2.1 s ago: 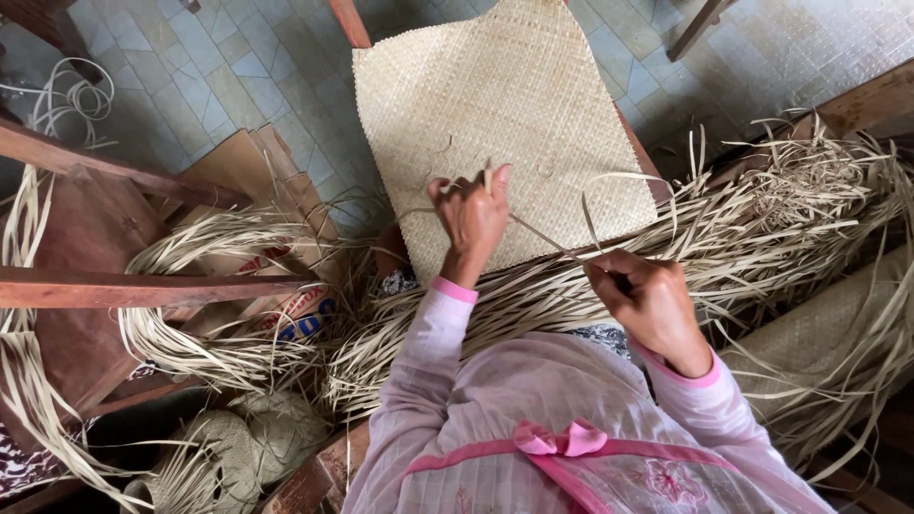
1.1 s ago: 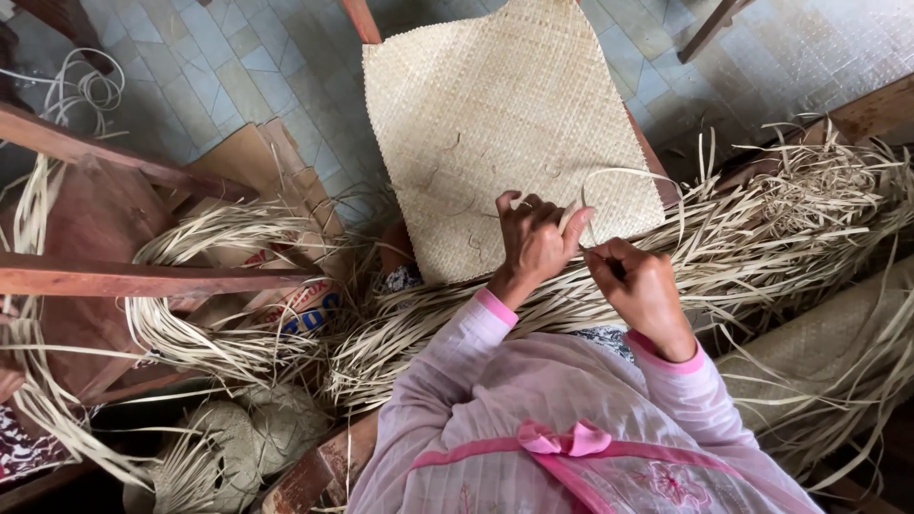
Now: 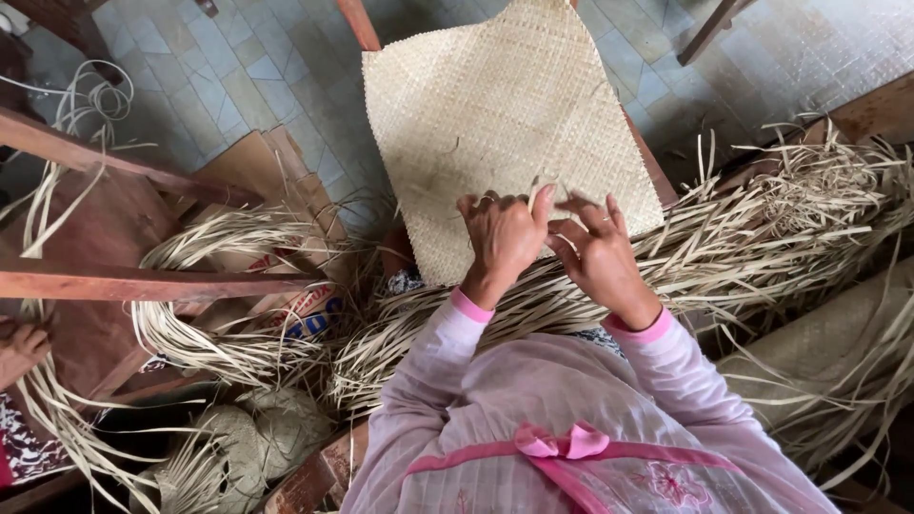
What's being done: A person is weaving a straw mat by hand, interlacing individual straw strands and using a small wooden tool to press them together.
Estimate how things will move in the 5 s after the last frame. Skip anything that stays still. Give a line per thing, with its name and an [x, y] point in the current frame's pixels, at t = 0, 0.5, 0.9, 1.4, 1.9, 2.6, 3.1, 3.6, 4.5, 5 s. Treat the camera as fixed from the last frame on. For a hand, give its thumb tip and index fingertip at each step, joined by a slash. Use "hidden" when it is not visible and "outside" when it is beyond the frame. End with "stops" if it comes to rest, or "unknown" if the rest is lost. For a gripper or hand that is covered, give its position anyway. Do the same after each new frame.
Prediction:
small flat wooden tool: [533, 204] [529, 214] [467, 185] [524, 209] [536, 208] [574, 247] [552, 225] [469, 197] [520, 210] [476, 198]
single straw strand: [560, 211] [560, 238] [566, 251] [602, 244] [576, 249] [562, 244] [580, 250] [635, 275] [556, 256] [593, 252]
left hand: [554, 192]/[527, 219] [560, 205]/[540, 206] [491, 168]/[471, 186] [557, 191]/[540, 211] [568, 193]/[545, 211] [606, 237]/[589, 244] [580, 213]/[567, 211] [483, 176]/[473, 210] [541, 197]/[516, 226] [504, 178]/[482, 193]
right hand: [545, 240]/[548, 228] [545, 245]/[548, 240] [591, 274]/[590, 267] [628, 261]/[625, 259] [613, 276]/[612, 275] [591, 268]/[591, 268] [610, 289]/[612, 287] [751, 293]/[757, 293] [577, 273]/[573, 278] [618, 275]/[615, 282]

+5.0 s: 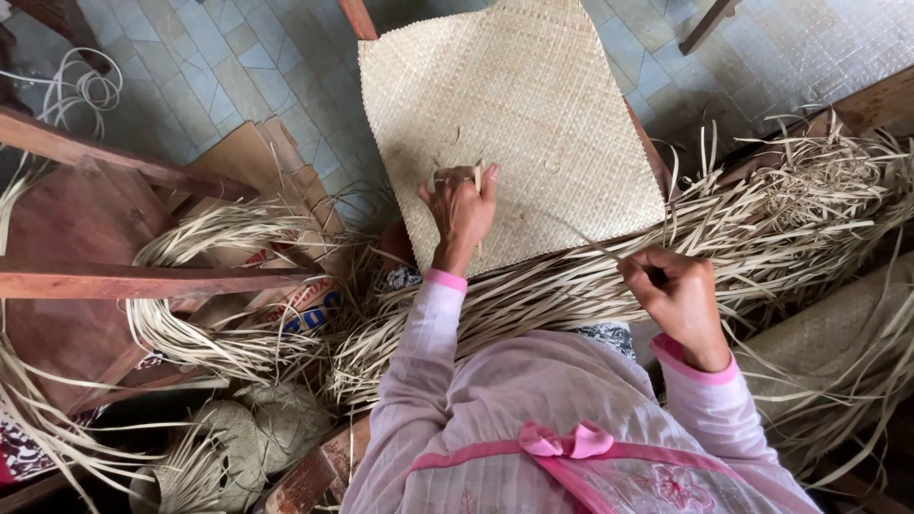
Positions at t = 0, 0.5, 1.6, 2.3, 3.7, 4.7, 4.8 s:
small flat wooden tool: [477, 190] [563, 230] [540, 204] [543, 224] [512, 231] [539, 228] [583, 239]
single straw strand: [597, 246] [583, 256] [550, 244] [581, 239] [621, 194] [590, 216] [591, 222]
left hand: [506, 169]/[483, 185] [595, 221]/[580, 223] [566, 194]/[538, 211] [572, 215]/[549, 226] [487, 173]/[525, 172] [558, 212]/[554, 221] [586, 222]/[585, 217]
right hand: [623, 270]/[620, 277] [580, 263]/[579, 267] [546, 252]/[545, 264] [591, 242]/[587, 264] [622, 220]/[601, 220] [592, 219]/[589, 219] [589, 228]/[583, 221]

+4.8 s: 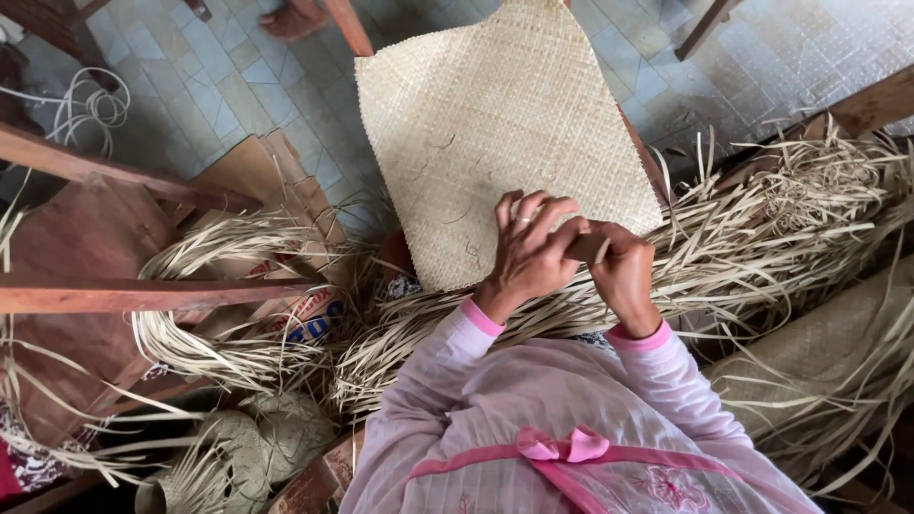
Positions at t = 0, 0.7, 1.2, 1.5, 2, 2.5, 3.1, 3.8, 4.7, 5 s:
small flat wooden tool: [578, 246] [423, 165] [506, 248] [546, 230] [438, 175] [537, 237] [430, 177] [544, 218] [514, 242] [489, 211]
single straw strand: [587, 228] [549, 249] [569, 220] [564, 240] [541, 256] [564, 240] [540, 248] [561, 238] [567, 232] [532, 237]
left hand: [581, 229]/[580, 224] [445, 149]/[431, 174] [534, 229]/[539, 223] [568, 215]/[562, 207] [444, 155]/[443, 161] [558, 224]/[565, 211] [442, 161]/[439, 172] [551, 219]/[544, 243] [540, 236]/[545, 242] [514, 192]/[501, 211]
right hand: [586, 235]/[579, 228] [561, 264]/[560, 269] [573, 227]/[571, 232] [554, 245]/[555, 252] [562, 269]/[556, 272] [555, 243]/[554, 246] [559, 264]/[559, 270] [561, 237]/[561, 251] [570, 225]/[568, 234] [554, 250]/[550, 251]

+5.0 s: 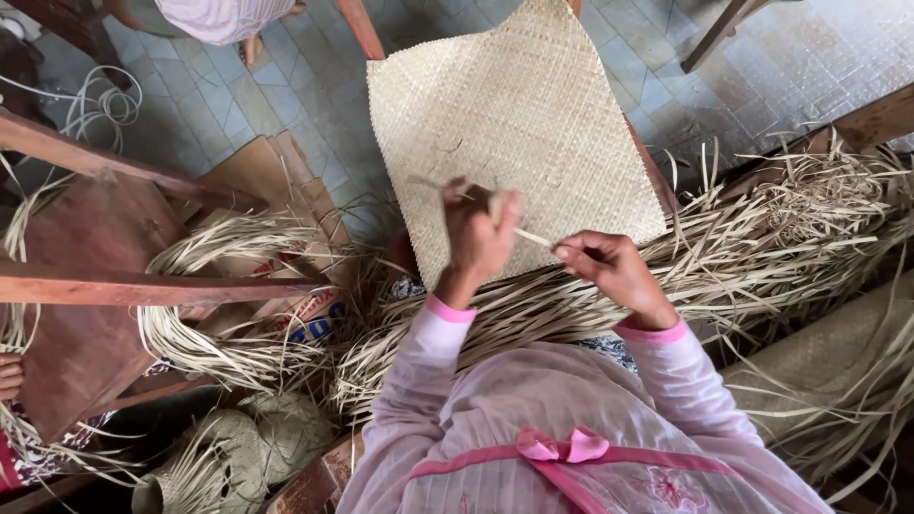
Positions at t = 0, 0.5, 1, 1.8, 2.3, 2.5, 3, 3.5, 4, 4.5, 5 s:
small flat wooden tool: [496, 211] [559, 239] [498, 200] [511, 219] [531, 231] [531, 227] [480, 212] [396, 204] [478, 227] [530, 236] [531, 238]
single straw strand: [537, 238] [580, 249] [549, 259] [540, 253] [548, 254] [550, 253] [541, 260] [562, 244] [525, 254] [554, 249] [548, 263]
left hand: [521, 193]/[508, 211] [584, 232]/[565, 238] [524, 188]/[510, 216] [537, 211]/[522, 228] [552, 225]/[536, 240] [557, 221]/[540, 234] [502, 189]/[494, 219] [407, 188]/[407, 217] [499, 198]/[501, 232] [554, 226]/[544, 226] [553, 216]/[543, 243]
right hand: [559, 252]/[555, 252] [565, 253]/[566, 257] [569, 278]/[567, 281] [546, 258]/[541, 257] [550, 261]/[547, 260] [547, 262]/[545, 263] [564, 277]/[562, 287] [655, 275]/[652, 283] [541, 259]/[535, 261] [559, 253]/[554, 256] [552, 272]/[553, 273]

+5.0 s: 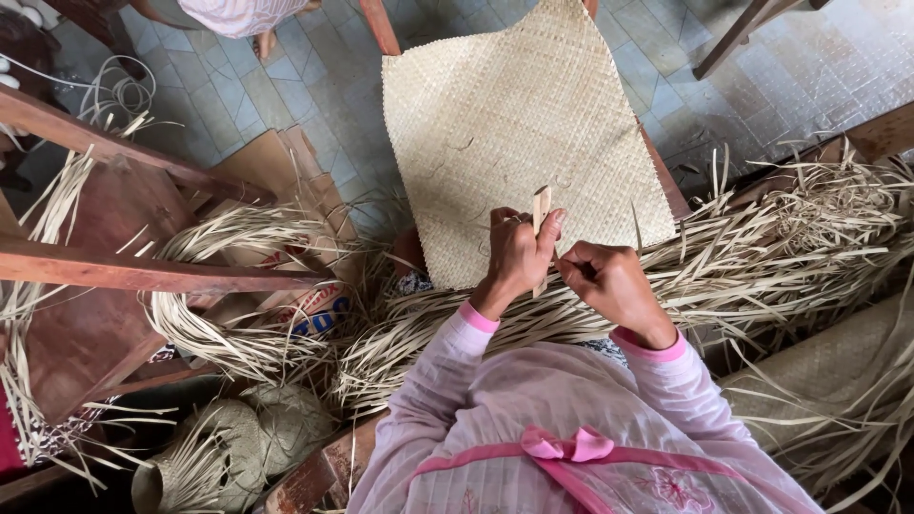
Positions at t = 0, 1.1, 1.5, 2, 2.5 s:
small flat wooden tool: [541, 236] [507, 233] [496, 210] [538, 226] [406, 200]
single straw strand: [557, 261] [544, 250] [571, 230] [561, 245] [544, 226]
left hand: [564, 215]/[552, 242] [526, 207]/[530, 230] [520, 196]/[519, 207] [554, 201]/[544, 231] [419, 185]/[419, 216]
right hand: [561, 271]/[562, 271] [553, 252]/[551, 251] [587, 236]/[585, 239] [571, 253]/[571, 255] [628, 249]/[622, 245]

